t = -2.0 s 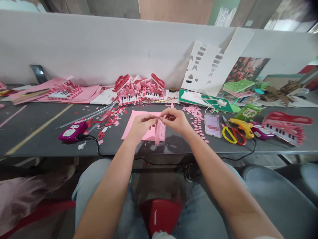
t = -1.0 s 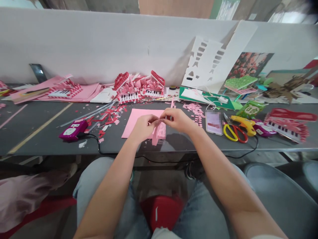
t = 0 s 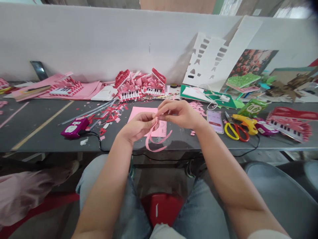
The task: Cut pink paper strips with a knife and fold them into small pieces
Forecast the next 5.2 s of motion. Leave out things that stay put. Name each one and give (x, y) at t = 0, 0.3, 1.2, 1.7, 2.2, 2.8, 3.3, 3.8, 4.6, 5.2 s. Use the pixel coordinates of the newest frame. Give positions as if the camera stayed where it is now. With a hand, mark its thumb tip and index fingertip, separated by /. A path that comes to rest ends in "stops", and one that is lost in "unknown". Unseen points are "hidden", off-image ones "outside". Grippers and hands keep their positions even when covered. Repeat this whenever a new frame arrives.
pink paper strip: (150, 135) (144, 145) (157, 139) (159, 138) (157, 137) (160, 135) (154, 133) (154, 137) (150, 139) (152, 138)
left hand: (161, 121)/(156, 125) (162, 125)/(158, 129) (165, 121)/(164, 121) (164, 118)/(164, 118) (158, 115)/(158, 117) (162, 114)/(161, 115) (161, 111)/(159, 112) (160, 113)/(159, 116) (159, 118)/(161, 120) (160, 118)/(161, 119)
right hand: (158, 118)/(157, 119) (157, 121)/(161, 122) (166, 118)/(168, 120) (165, 115)/(165, 117) (170, 114)/(166, 113) (160, 112)/(159, 114) (159, 110)/(160, 112) (160, 114)/(157, 116) (163, 117)/(160, 120) (162, 119)/(162, 120)

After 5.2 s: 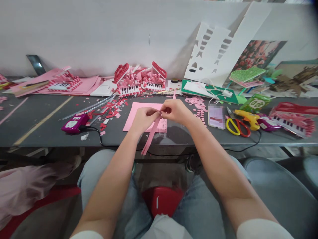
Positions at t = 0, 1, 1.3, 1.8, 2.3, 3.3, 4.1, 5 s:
pink paper strip: (152, 133) (152, 134) (154, 134) (152, 131) (150, 132) (154, 130) (157, 112) (158, 109)
left hand: (160, 113)/(161, 115) (157, 113)/(158, 114) (161, 112)/(160, 114) (159, 109)/(158, 112) (159, 107)/(157, 111) (155, 103)/(155, 108) (158, 112)/(156, 115) (159, 108)/(154, 114)
right hand: (162, 114)/(162, 115) (159, 113)/(157, 116) (160, 113)/(162, 115) (159, 111)/(160, 114) (160, 103)/(165, 113) (151, 116)/(152, 109) (156, 113)/(154, 114) (154, 110)/(161, 111)

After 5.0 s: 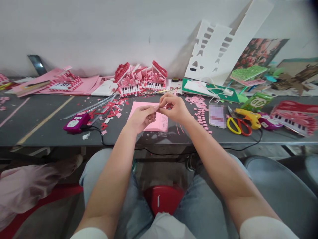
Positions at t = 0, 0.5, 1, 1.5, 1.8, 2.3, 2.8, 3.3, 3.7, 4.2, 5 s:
right hand: (155, 109)/(162, 110) (154, 109)/(157, 110) (155, 110)/(156, 110) (155, 110)/(157, 111) (154, 112)/(156, 113) (154, 110)/(162, 110) (154, 111)/(162, 111) (155, 112)/(155, 114) (155, 112)/(159, 113) (154, 111)/(162, 113) (154, 112)/(158, 113)

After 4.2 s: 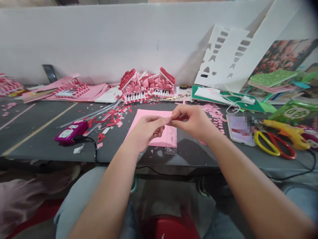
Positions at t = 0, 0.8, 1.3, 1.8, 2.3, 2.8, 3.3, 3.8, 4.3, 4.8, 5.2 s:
left hand: (174, 120)/(161, 130) (174, 121)/(161, 129) (169, 115)/(164, 124) (173, 120)/(165, 126) (174, 118)/(164, 126) (174, 118)/(166, 126) (176, 119)/(166, 127) (175, 120)/(166, 125) (176, 124)/(168, 128) (169, 113)/(168, 125) (173, 119)/(164, 129)

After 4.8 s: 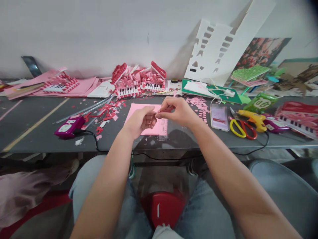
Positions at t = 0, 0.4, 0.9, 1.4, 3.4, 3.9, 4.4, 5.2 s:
pink paper strip: (156, 114) (158, 112) (158, 112) (159, 111) (163, 116) (162, 119) (162, 121) (169, 121)
yellow hot glue gun: (254, 118) (254, 118) (254, 118) (254, 118) (254, 118) hidden hidden (208, 116)
left hand: (157, 106)/(158, 117) (161, 112)/(154, 120) (161, 110)/(155, 120) (160, 111)/(157, 116) (164, 114)/(162, 119) (161, 117)/(160, 119) (161, 120)/(160, 121) (170, 118)/(168, 122)
right hand: (154, 115)/(162, 114) (154, 116)/(158, 115) (153, 117)/(165, 115) (160, 112)/(157, 116) (205, 98)/(204, 102) unknown

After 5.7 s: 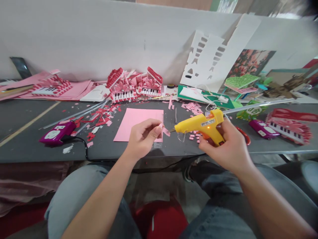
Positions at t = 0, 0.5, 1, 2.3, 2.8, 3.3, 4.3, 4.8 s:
pink paper strip: (164, 129) (164, 127) (162, 125) (159, 125) (158, 124) (160, 124) (160, 121) (160, 120)
yellow hot glue gun: (204, 124) (204, 124) (205, 122) (220, 113) (250, 124) (248, 126) (246, 128) (246, 128)
left hand: (166, 126)/(163, 130) (165, 125)/(162, 128) (161, 123)/(160, 127) (156, 122)/(157, 124) (157, 122)/(157, 124) (159, 122)/(159, 124) (160, 121)/(160, 120) (164, 125)/(161, 127)
right hand: (199, 138)/(205, 128) (197, 138)/(205, 129) (198, 137)/(208, 127) (211, 125)/(223, 124) (246, 128)/(258, 131) (249, 115)/(256, 119) (158, 123)/(164, 131) (161, 123)/(166, 134)

